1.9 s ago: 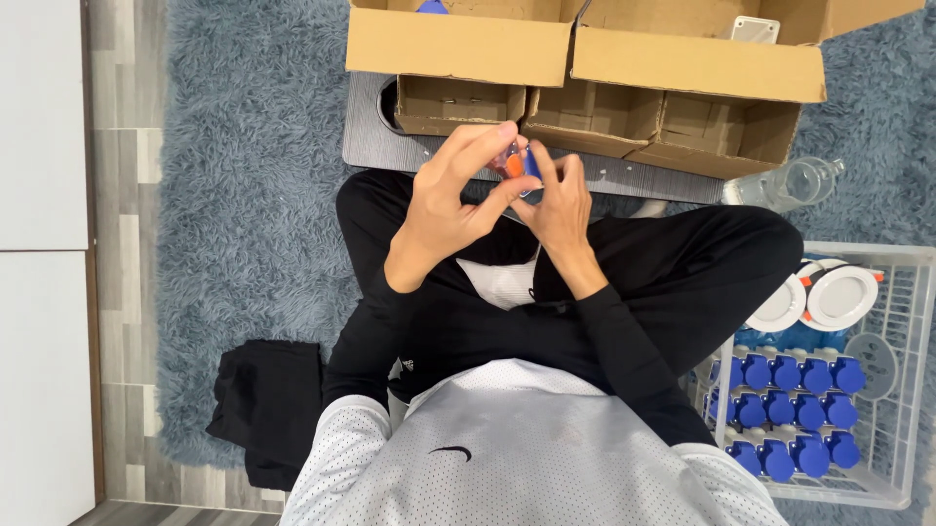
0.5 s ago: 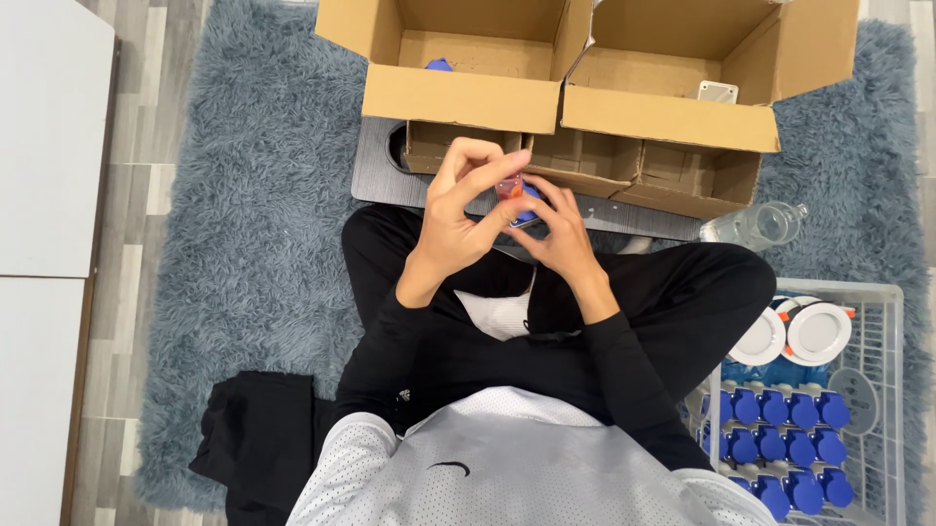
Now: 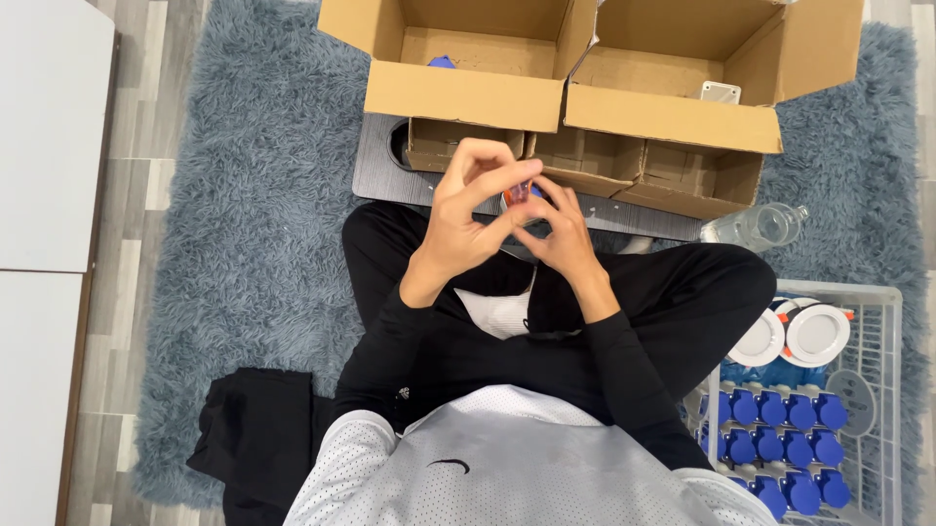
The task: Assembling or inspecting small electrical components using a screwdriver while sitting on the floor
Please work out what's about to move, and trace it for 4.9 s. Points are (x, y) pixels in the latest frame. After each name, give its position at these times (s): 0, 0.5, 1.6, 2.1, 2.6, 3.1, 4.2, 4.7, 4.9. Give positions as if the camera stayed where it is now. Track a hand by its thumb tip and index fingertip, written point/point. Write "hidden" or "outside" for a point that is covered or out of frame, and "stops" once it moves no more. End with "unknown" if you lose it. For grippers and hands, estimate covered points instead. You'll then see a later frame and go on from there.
left hand: (537, 206)/(537, 159) (540, 211)/(542, 164) (530, 198)/(536, 155) (529, 198)/(539, 156) (521, 195)/(539, 157) (511, 194)/(534, 160) (539, 207)/(539, 164) (537, 199)/(540, 155) (526, 192)/(544, 154)

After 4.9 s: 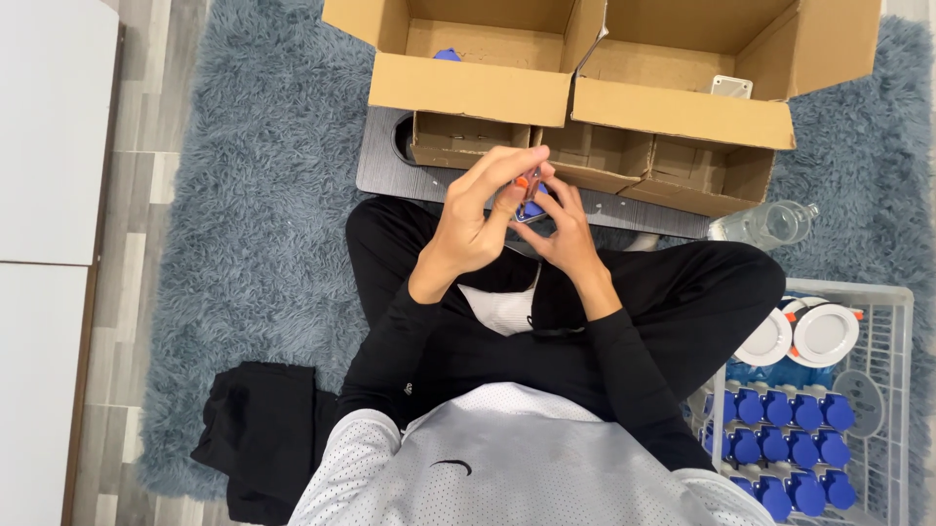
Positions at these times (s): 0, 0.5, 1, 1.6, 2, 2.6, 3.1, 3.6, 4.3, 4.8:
orange-handled screwdriver: (526, 184) (527, 184) (531, 181) (533, 323) (527, 383) (518, 377) stops
blue and white socket: (531, 203) (531, 200) (529, 200) (528, 201) (530, 232) (525, 303) (527, 291) (532, 292) (529, 303) (528, 305)
left hand: (532, 188)/(551, 149) (541, 193)/(543, 149) (546, 197)/(550, 147) (542, 341)/(566, 306) (531, 384)/(551, 367) (494, 281)/(527, 296) (512, 279)/(530, 266) (523, 307)/(525, 263) (526, 327)/(525, 275) (522, 307)/(527, 273)
right hand: (511, 222)/(523, 192) (512, 222)/(524, 194) (514, 221)/(527, 196) (511, 222)/(526, 181) (521, 256)/(553, 203) (514, 332)/(532, 279) (525, 307)/(531, 269) (533, 299)/(540, 265) (541, 316)/(543, 282) (531, 326)/(541, 283)

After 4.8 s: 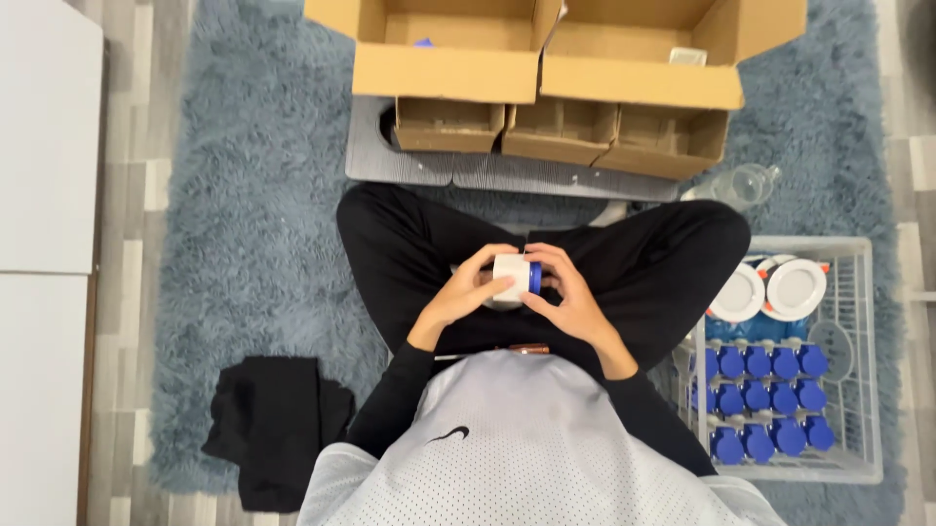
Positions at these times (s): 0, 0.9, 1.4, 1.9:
blue and white socket: (516, 278) (535, 275) (853, 359) (827, 447)
left hand: (511, 280)/(513, 249) (522, 263)/(532, 264) (564, 301)/(573, 291) (555, 315)/(563, 298)
right hand: (521, 296)/(526, 255) (538, 291)/(545, 256) (837, 372)/(883, 354) (814, 451)/(817, 429)

